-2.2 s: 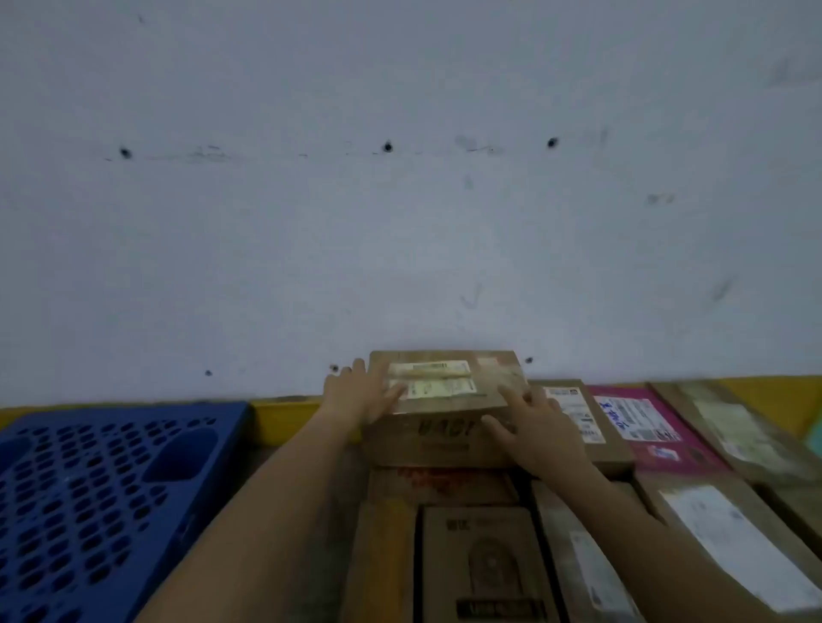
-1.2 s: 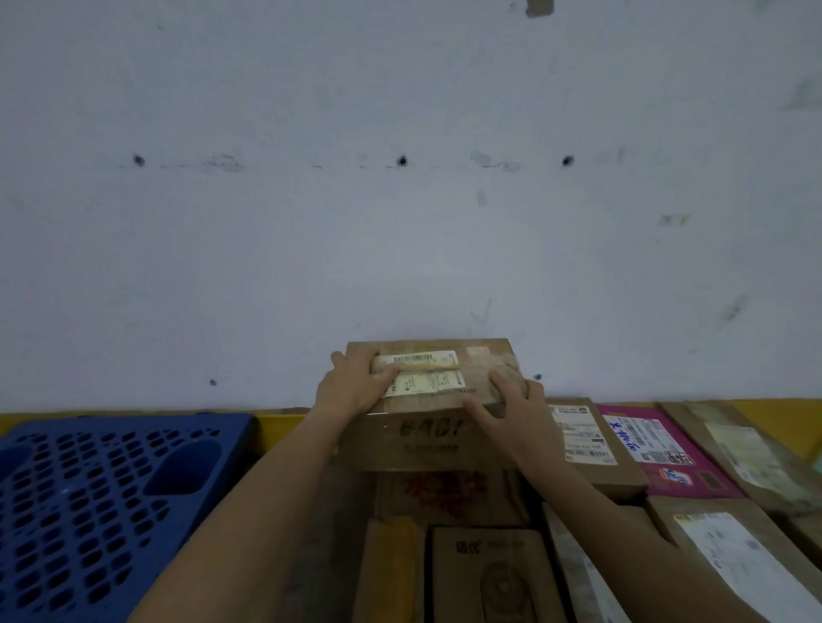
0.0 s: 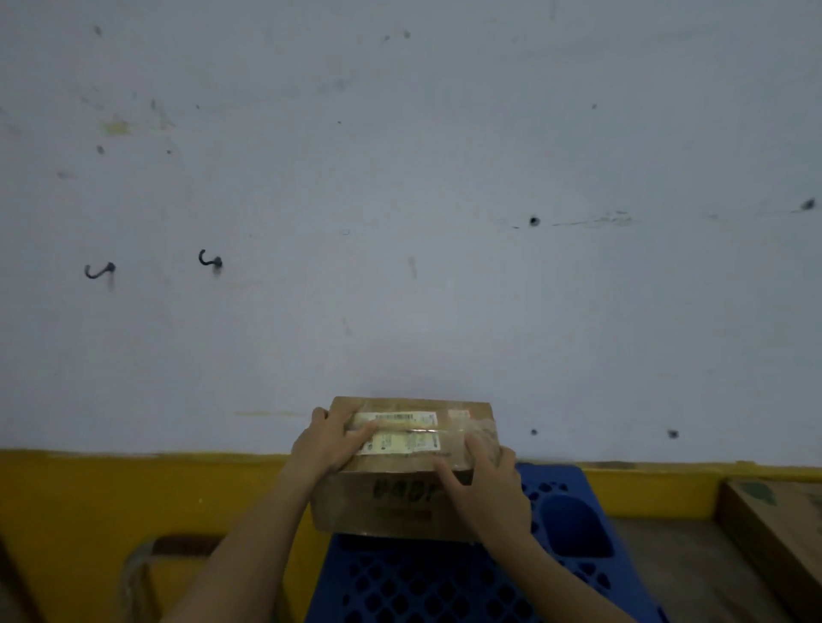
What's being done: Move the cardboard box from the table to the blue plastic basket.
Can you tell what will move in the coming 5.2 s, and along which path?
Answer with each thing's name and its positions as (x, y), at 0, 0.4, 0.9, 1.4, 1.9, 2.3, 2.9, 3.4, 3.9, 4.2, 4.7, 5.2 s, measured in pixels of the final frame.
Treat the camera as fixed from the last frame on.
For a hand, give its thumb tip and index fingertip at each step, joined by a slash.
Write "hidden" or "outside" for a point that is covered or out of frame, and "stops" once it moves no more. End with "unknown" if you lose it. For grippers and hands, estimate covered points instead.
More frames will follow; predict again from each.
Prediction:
wide cardboard box marked BABI: (406, 465) (416, 466) (419, 460) (402, 447) stops
left hand: (376, 418)/(359, 399) (378, 418)/(362, 406) (375, 411)/(363, 403) (449, 372)/(433, 358) (769, 459)/(722, 430) outside outside outside outside outside outside (743, 461)/(689, 435)
right hand: (436, 454)/(463, 425) (430, 440)/(457, 419) (432, 437)/(456, 416) (520, 425)/(537, 392) outside outside outside outside outside outside outside outside

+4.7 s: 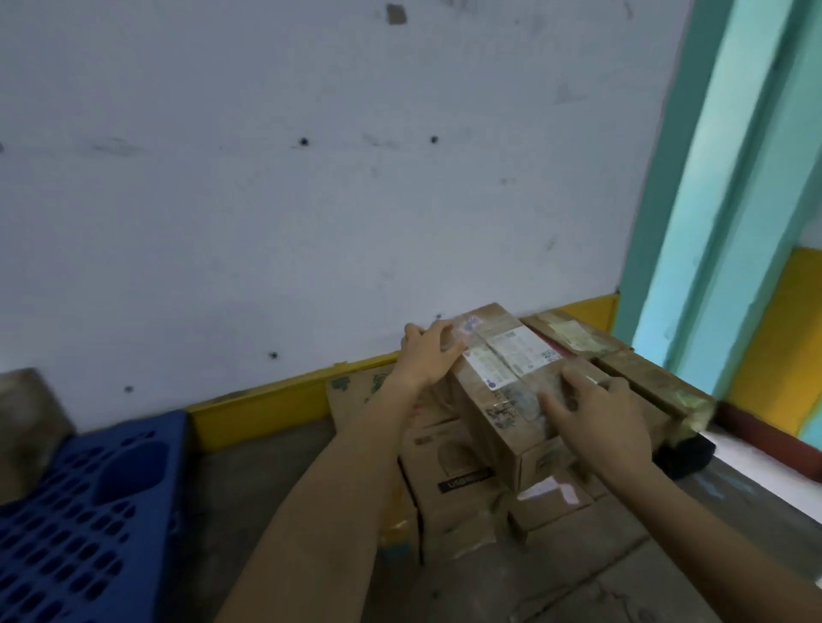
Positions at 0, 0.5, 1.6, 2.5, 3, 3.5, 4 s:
long clear-taped cardboard box with white labels: (507, 389) (265, 417) (62, 468) (98, 448) (90, 448) stops
narrow box with yellow tape: (398, 520) (398, 520) (398, 520) (398, 520) (398, 520) (398, 520) (376, 501)
left hand: (464, 338)/(448, 324) (225, 367)/(208, 355) (93, 419)/(97, 409) (113, 397)/(119, 374) (293, 410)/(293, 387) (376, 451)/(379, 426) (379, 455)/(376, 427)
right hand: (542, 386)/(563, 363) (301, 428)/(310, 393) (62, 465)/(125, 429) (93, 427)/(151, 399) (289, 459)/(333, 437) (347, 508)/(397, 466) (350, 525)/(400, 473)

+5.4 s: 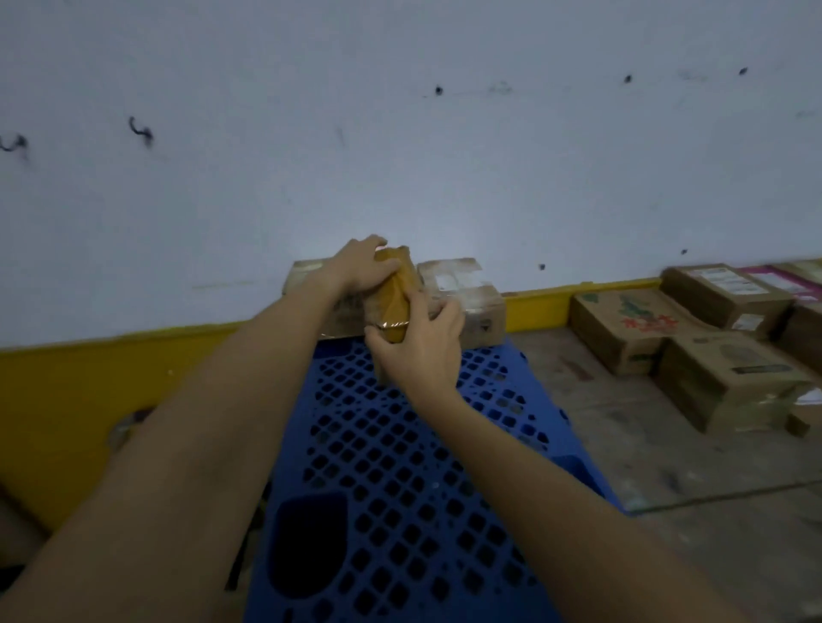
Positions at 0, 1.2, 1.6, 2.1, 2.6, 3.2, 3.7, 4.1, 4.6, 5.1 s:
narrow box with yellow tape: (393, 306) (331, 337) (332, 340) (311, 335) stops
cardboard box with a printed fan picture: (732, 379) (732, 379) (732, 379) (732, 379) (732, 379) (725, 384) (735, 381) (761, 341) (569, 368) (412, 371)
left hand: (399, 258)/(386, 240) (329, 305)/(315, 295) (322, 290)/(315, 285) (477, 266)/(467, 255) (699, 345)/(673, 327) (713, 345)/(689, 327) (726, 343)/(701, 328) (752, 304)/(716, 286) (541, 318)/(512, 307) (395, 324)/(380, 319)
right hand: (368, 323)/(409, 290) (294, 340)/(327, 311) (306, 338)/(342, 302) (495, 331)/(521, 299) (764, 378)/(793, 354) (762, 367)/(789, 355) (773, 369)/(796, 353) (817, 340)/outside (613, 354)/(622, 321) (419, 354)/(445, 330)

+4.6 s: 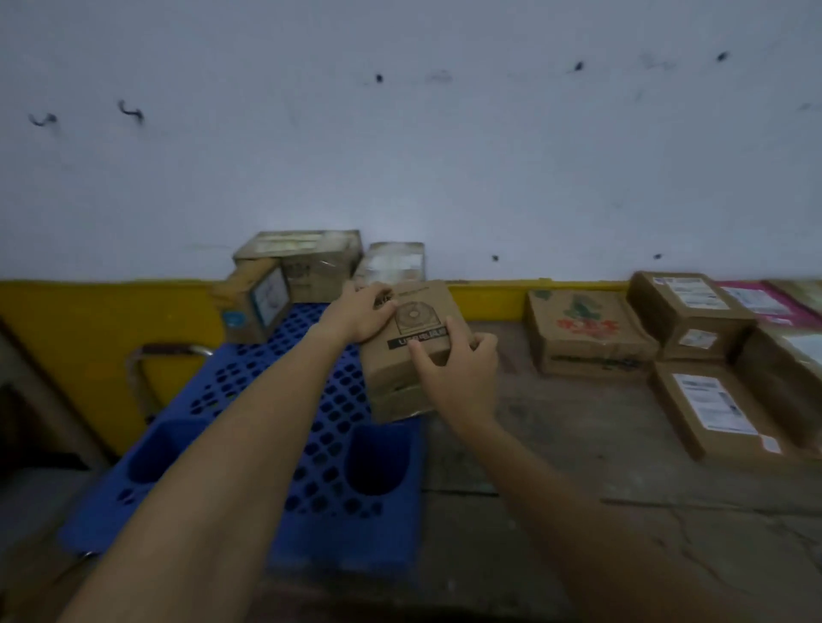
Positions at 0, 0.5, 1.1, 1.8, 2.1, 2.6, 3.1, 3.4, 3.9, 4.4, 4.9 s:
cardboard box with a printed fan picture: (408, 347) (311, 339) (310, 318) (310, 302) (308, 307) (301, 300) stops
brown box with a large white label: (786, 379) (786, 379) (786, 379) (786, 379) (786, 379) (786, 379) (786, 379) (786, 379) outside outside outside
left hand: (397, 299)/(388, 288) (298, 293)/(296, 288) (292, 281)/(293, 274) (293, 276)/(296, 273) (319, 266)/(319, 261) (508, 306)/(503, 291) (736, 360)/(718, 343) (785, 339)/(767, 320) (798, 343)/(784, 328) (770, 345)/(768, 338) (785, 327)/(756, 307)
right hand: (414, 336)/(452, 309) (288, 318)/(327, 301) (285, 296)/(324, 285) (291, 283)/(325, 274) (316, 287)/(345, 274) (540, 348)/(570, 330) (807, 403)/outside outside outside outside outside

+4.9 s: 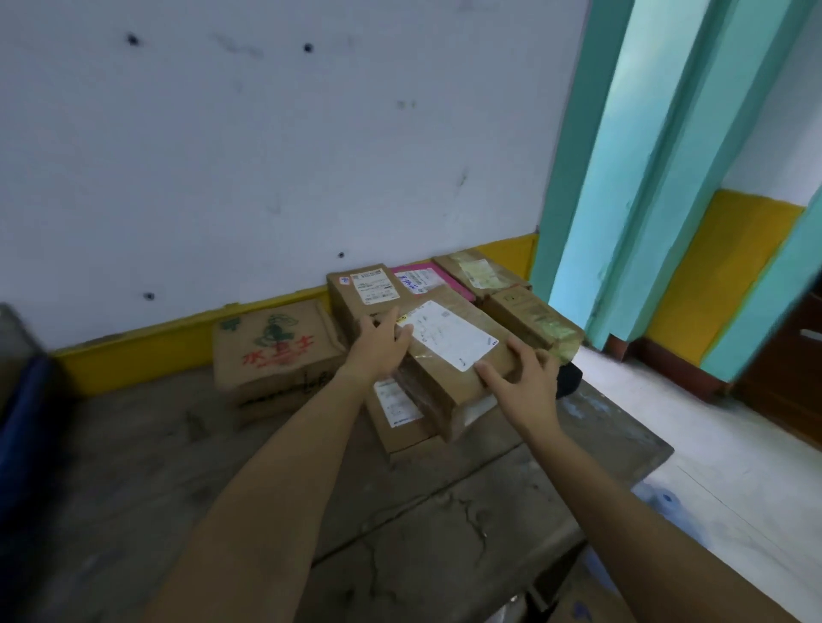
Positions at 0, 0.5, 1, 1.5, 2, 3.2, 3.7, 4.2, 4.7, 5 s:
brown box with a large white label: (450, 353) (149, 473) outside outside outside hidden hidden hidden hidden outside
slim brown box with glossy tape: (537, 324) (537, 324) (537, 324) (537, 324) (537, 324) (537, 324) (537, 324) (533, 326) (523, 318) (453, 332)
left hand: (408, 320)/(394, 301) outside outside outside outside (388, 326)/(378, 314) (498, 303)/(486, 285) (503, 301)/(491, 286) (491, 288)/(476, 275) (408, 297)/(385, 278)
right hand: (480, 357)/(504, 335) (140, 514)/(209, 427) outside outside outside (434, 365)/(452, 339) (560, 330)/(579, 315) (552, 329)/(578, 319) (539, 324)/(567, 309) (475, 343)/(506, 312)

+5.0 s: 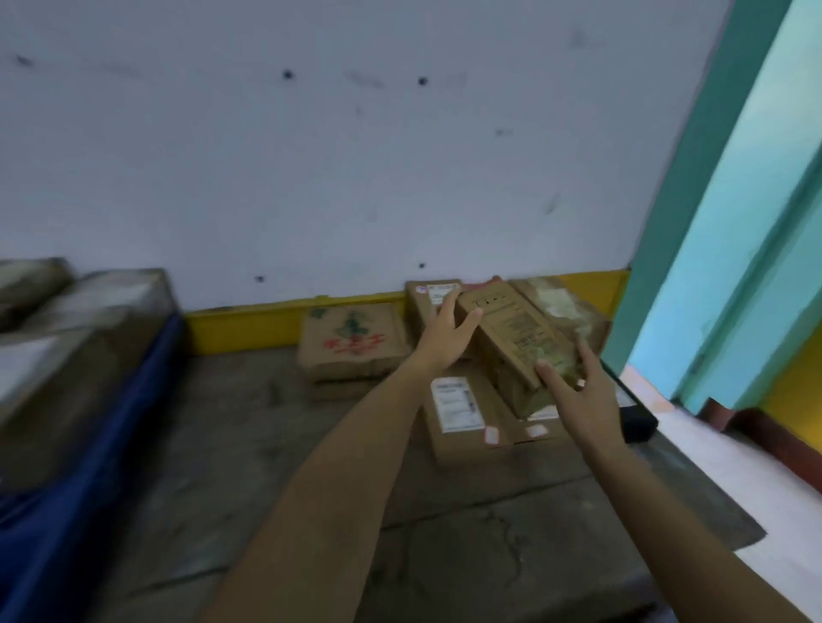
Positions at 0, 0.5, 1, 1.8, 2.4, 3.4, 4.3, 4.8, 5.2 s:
slim brown box with glossy tape: (516, 344) (89, 500) outside outside outside outside hidden hidden hidden
small brown box with a barcode label and stickers: (430, 303) (430, 303) (430, 303) (430, 303) (430, 303) (430, 303) (446, 310) (449, 311) (451, 278)
left hand: (477, 305)/(459, 286) (29, 421)/(15, 385) outside outside outside (292, 322)/(281, 305) (420, 289)/(412, 281) (428, 288)/(418, 278) (424, 252)/(410, 240)
right hand: (537, 357)/(574, 334) (105, 528)/(221, 436) outside outside outside (350, 383)/(399, 350) (456, 312)/(483, 302) (457, 312)/(482, 298) (462, 284)/(492, 264)

